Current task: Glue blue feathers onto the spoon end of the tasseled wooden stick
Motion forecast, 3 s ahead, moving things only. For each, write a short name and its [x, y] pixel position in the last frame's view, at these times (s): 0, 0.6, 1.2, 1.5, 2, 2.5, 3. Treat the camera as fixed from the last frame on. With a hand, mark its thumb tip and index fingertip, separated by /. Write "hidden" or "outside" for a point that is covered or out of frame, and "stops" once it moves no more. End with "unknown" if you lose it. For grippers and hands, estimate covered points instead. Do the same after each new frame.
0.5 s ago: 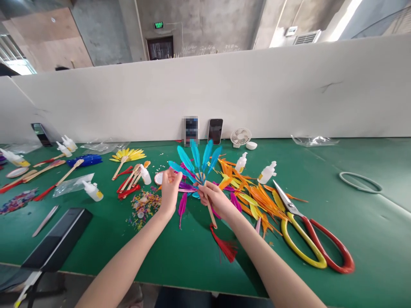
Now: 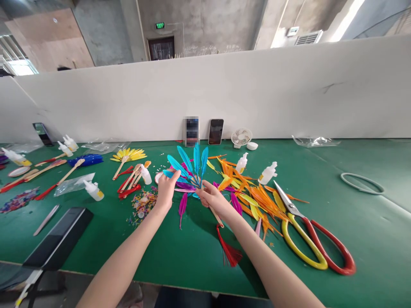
wooden stick with blue feathers and red tassel: [200, 187] [198, 188] [197, 188] [197, 188] [201, 182] [196, 181] [188, 178]
left hand: [181, 170]/[178, 173] [178, 171]/[174, 174] [177, 171]/[174, 174] [177, 171]/[173, 172] [184, 172]/[181, 172] [197, 182]/[198, 182] [195, 178]/[195, 181]
right hand: [194, 191]/[199, 190] [191, 191]/[196, 192] [191, 192]/[195, 192] [191, 192]/[195, 192] [197, 188]/[199, 187] [194, 188]/[195, 186] [193, 186]/[190, 191]

